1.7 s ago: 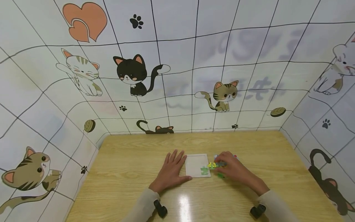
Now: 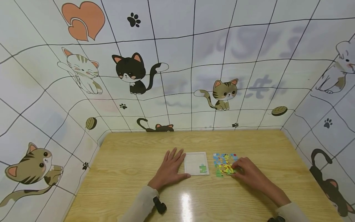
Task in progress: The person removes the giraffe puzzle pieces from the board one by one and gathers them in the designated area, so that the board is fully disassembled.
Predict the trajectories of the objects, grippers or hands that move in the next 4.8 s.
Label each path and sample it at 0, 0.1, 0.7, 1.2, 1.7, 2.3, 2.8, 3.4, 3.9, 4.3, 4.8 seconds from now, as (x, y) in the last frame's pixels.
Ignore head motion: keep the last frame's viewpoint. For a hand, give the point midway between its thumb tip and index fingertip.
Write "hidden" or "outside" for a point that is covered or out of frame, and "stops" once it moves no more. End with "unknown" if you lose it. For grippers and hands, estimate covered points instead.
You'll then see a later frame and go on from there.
right hand: (233, 173) (234, 174) (232, 175) (232, 175) (232, 175) (223, 170) (212, 168) (206, 168) (205, 169) (205, 169) (206, 166)

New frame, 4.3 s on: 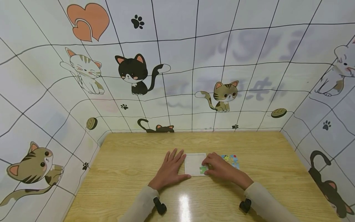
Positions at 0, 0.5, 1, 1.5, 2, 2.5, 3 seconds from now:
green corner puzzle piece: (204, 170) (203, 170) (204, 169) (211, 165) (224, 164) (234, 169) hidden
right hand: (205, 170) (206, 167) (206, 167) (214, 162) (228, 161) (238, 165) unknown

